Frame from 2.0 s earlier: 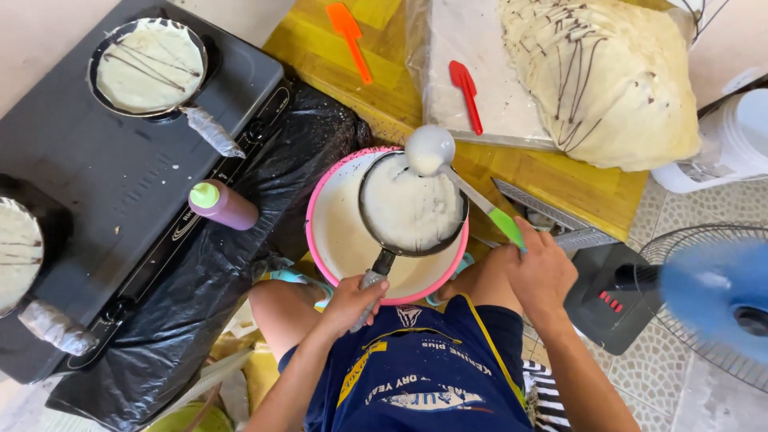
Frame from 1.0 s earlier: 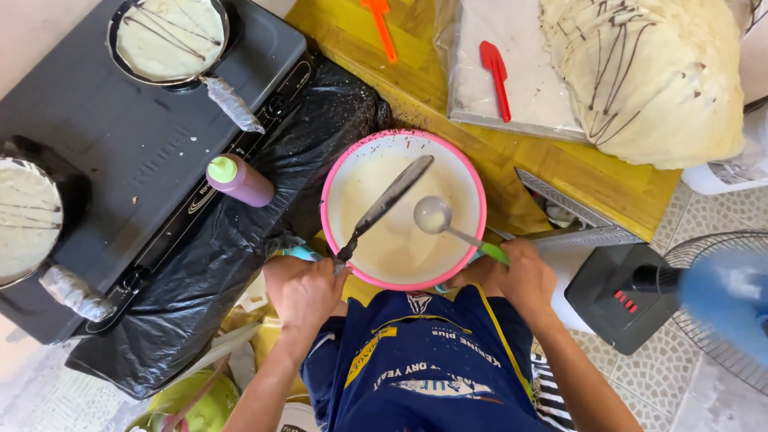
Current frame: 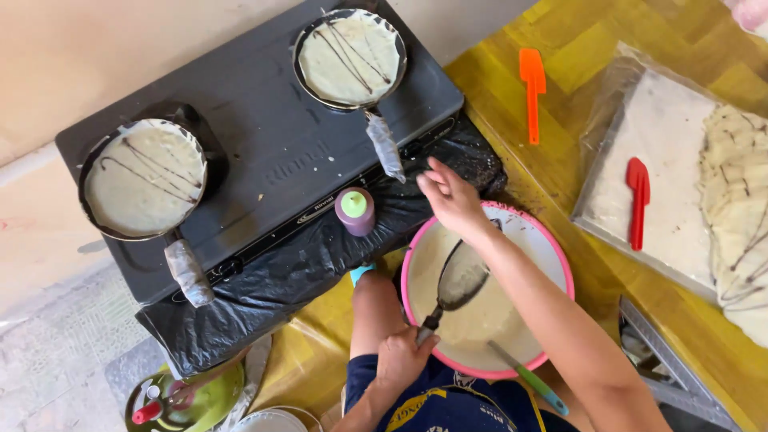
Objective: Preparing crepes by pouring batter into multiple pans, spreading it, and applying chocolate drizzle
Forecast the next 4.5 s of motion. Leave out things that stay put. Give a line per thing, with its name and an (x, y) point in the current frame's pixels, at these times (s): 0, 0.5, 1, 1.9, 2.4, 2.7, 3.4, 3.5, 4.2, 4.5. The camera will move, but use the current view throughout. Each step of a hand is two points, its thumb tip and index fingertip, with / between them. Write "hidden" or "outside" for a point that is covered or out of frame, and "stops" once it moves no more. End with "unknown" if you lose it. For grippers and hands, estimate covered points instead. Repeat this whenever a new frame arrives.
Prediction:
small black frying pan with wrapped handle: (464, 271) (377, 70) (342, 67) (345, 74) stops
small black frying pan with wrapped handle: (350, 60) (493, 19) (757, 275) outside (381, 188) (371, 208) (381, 200) (347, 200) (456, 289) (536, 326)
chocolate squeeze bottle with green cap: (355, 211) (355, 211) (355, 211) (355, 211) hidden hidden hidden hidden (529, 355) (592, 384)
crepe with chocolate lines: hidden (377, 68) (347, 65) stops
left hand: (435, 336)/(416, 342) (407, 148)/(412, 166) (358, 140)/(379, 146) (533, 310)/(522, 292) (429, 329)/(423, 329) (403, 336)/(399, 342) (405, 335)/(401, 331) (377, 339)/(379, 336) (417, 364)/(409, 384) (479, 381)/(465, 396)
right hand: (425, 181)/(428, 164) (535, 157)/(505, 142) (727, 394)/(701, 361) (767, 324)/outside (605, 294)/(598, 290) (757, 295)/(759, 285) (639, 260)/(635, 253) (505, 264)/(510, 239) (505, 371)/(518, 317) (572, 392)/(585, 346)

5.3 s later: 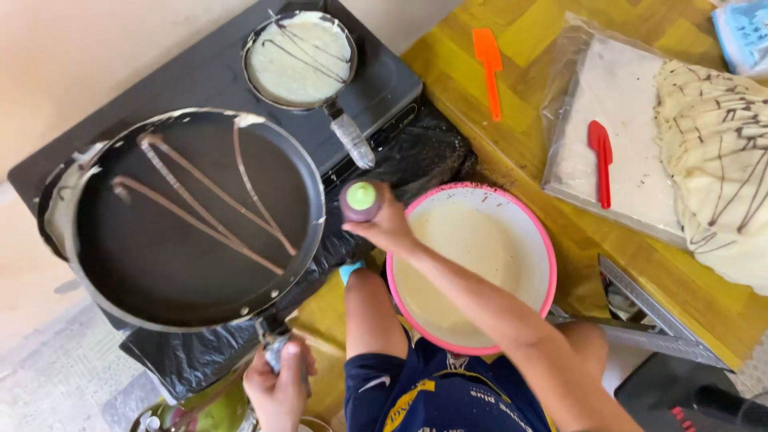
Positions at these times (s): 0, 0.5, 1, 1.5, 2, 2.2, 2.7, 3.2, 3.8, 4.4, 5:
small black frying pan with wrapped handle: (196, 220) (385, 211) (648, 395) outside outside outside outside (689, 389) (435, 221) (449, 254) (468, 257)
ladle with green handle: (529, 348) (529, 348) (529, 348) (529, 348) (529, 348) (529, 348) (529, 348) (529, 348) (529, 348) (541, 315) (528, 291)
chocolate squeeze bottle with green cap: (361, 200) (326, 208) stops
red spatula: (601, 161) (600, 149) outside outside outside outside outside outside (603, 152) stops
left hand: (296, 344)/(315, 365) (377, 324)/(376, 346) (562, 397)/(539, 396) outside outside outside outside (570, 413)/(549, 409) (419, 330)/(412, 345) (404, 323)/(378, 329) (426, 309)/(418, 331)
right hand: (350, 227)/(370, 186) (588, 175)/(609, 159) outside outside outside outside outside outside (563, 221)/(581, 206) (594, 349)/(594, 341) (600, 359)/(606, 332)

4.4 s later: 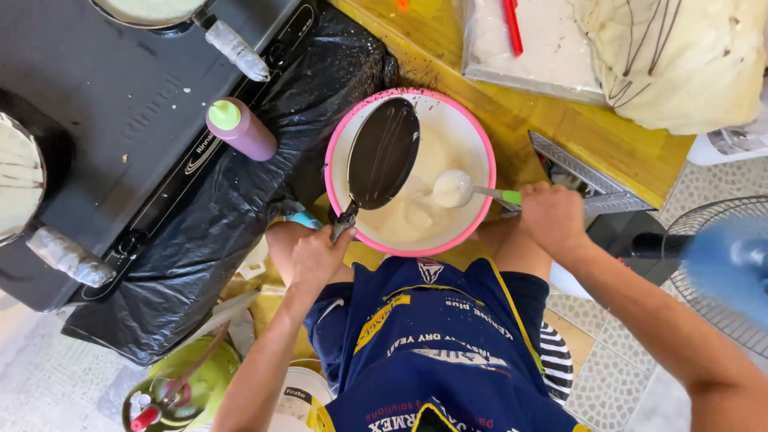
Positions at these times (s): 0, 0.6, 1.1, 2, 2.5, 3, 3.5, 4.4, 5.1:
small black frying pan with wrapped handle: (383, 154) (395, 144) (368, 126) (443, 158) (449, 149) (466, 146) (437, 142) (395, 134) (397, 144)
ladle with green handle: (480, 191) (455, 161) (447, 110) (475, 153) (509, 138) (492, 135) (512, 129) (472, 207) (470, 234)
left hand: (354, 229)/(332, 243) (365, 206)/(365, 230) (354, 209)/(370, 229) (412, 216)/(400, 234) (414, 231)/(414, 248) (426, 237)/(425, 254) (393, 229)/(384, 243) (359, 234)/(339, 239) (378, 224)/(363, 236)
right hand: (532, 209)/(531, 201) (529, 206)/(530, 179) (520, 167)/(516, 135) (521, 206)/(527, 187) (555, 204)/(564, 174) (540, 201)/(548, 169) (563, 207)/(569, 178) (510, 236)/(515, 228) (446, 259)/(446, 218)

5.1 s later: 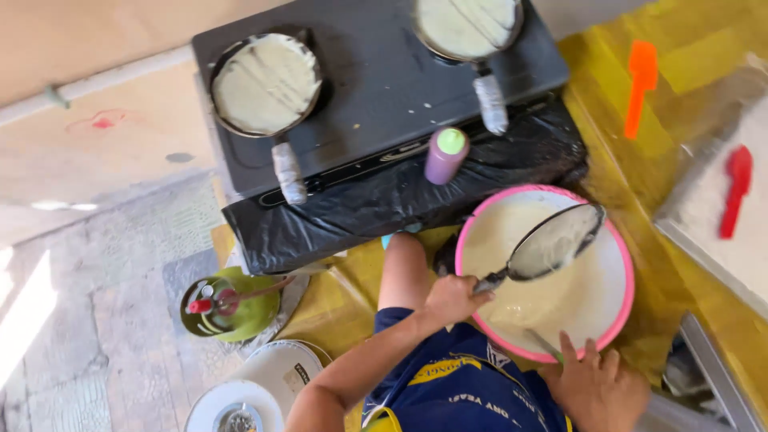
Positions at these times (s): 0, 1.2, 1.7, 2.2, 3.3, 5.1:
small black frying pan with wrapped handle: (556, 242) (273, 94) stops
small black frying pan with wrapped handle: (265, 84) (626, 173) outside outside (448, 229) (518, 248)
chocolate squeeze bottle with green cap: (446, 156) (446, 156) (446, 156) (446, 156) (559, 258) (430, 167)
left hand: (494, 295)/(471, 295) (287, 150)/(305, 166) unknown
right hand: (534, 369)/(556, 333) (638, 331)/(608, 288) outside outside (535, 262)/(565, 225) (574, 383)/(573, 377)

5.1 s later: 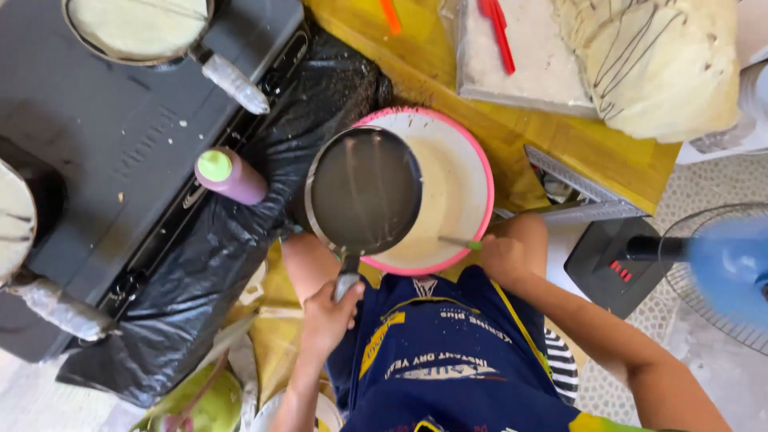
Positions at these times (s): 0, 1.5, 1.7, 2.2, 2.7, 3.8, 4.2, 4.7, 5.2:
small black frying pan with wrapped handle: (138, 26) (138, 26) (138, 26) (138, 26) (138, 26) (138, 26) (138, 26) outside (635, 74)
small black frying pan with wrapped handle: (365, 191) (359, 155) (368, 133) (445, 186) (455, 170) (399, 178) (377, 185) outside outside
ladle with green handle: (466, 244) (443, 149) (453, 175) (479, 174) (492, 159) (465, 247) (474, 248) stops
crepe with chocolate lines: (138, 25) (138, 25) (138, 25) (138, 25) (138, 25) (138, 25) (138, 25) outside (637, 67)
left hand: (359, 287)/(352, 305) (371, 241)/(383, 252) (389, 225)/(397, 236) (421, 240)/(410, 255) (426, 255)/(420, 267) (356, 249)/(344, 257) (381, 260)/(372, 273) (235, 71)/(252, 81) (178, 61)/(213, 70)
right hand: (492, 252)/(489, 248) (514, 194)/(511, 171) (526, 215)/(521, 195) (528, 220)/(535, 200) (537, 216)/(548, 190) (472, 255)/(478, 242) (276, 93)/(279, 85) (387, 10)/(347, 17) (618, 194)/(604, 178)

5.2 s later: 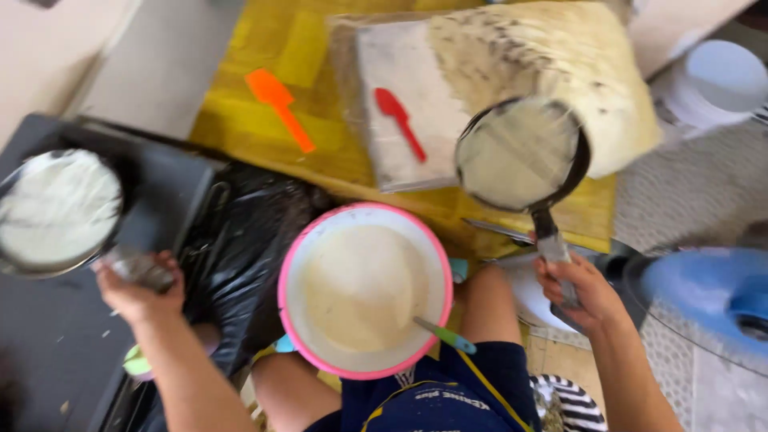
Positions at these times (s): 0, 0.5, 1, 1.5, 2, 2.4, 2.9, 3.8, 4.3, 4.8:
small black frying pan with wrapped handle: (522, 156) (565, 112) (290, 201) (325, 182) (532, 11) outside (458, 84) (259, 337) (406, 296) (299, 299)
chocolate squeeze bottle with green cap: (144, 360) (144, 360) (144, 360) (144, 360) (144, 360) (144, 360) (144, 360) (321, 321) (477, 326) (372, 305)
crepe with chocolate lines: (518, 154) (531, 145) (543, 136) (543, 136) (533, 131) (542, 129) (550, 128) stops
left hand: (101, 264)/(140, 255) (320, 340)/(361, 360) (417, 338)/(386, 296) (387, 308)/(362, 301) (510, 119)/(493, 89) (531, 101)/(522, 73) (437, 211)/(427, 218) (294, 429)/outside (398, 373)/(400, 392) (321, 406)/(332, 418)
right hand: (547, 266)/(533, 248) (590, 210)/(605, 181) (415, 289)/(385, 314) (537, 121)/(556, 101) (526, 126)/(530, 120) (560, 108)/(570, 88) (470, 249)/(462, 243) (314, 317)/(321, 265) (470, 333)/(469, 290) (359, 302)/(376, 242)

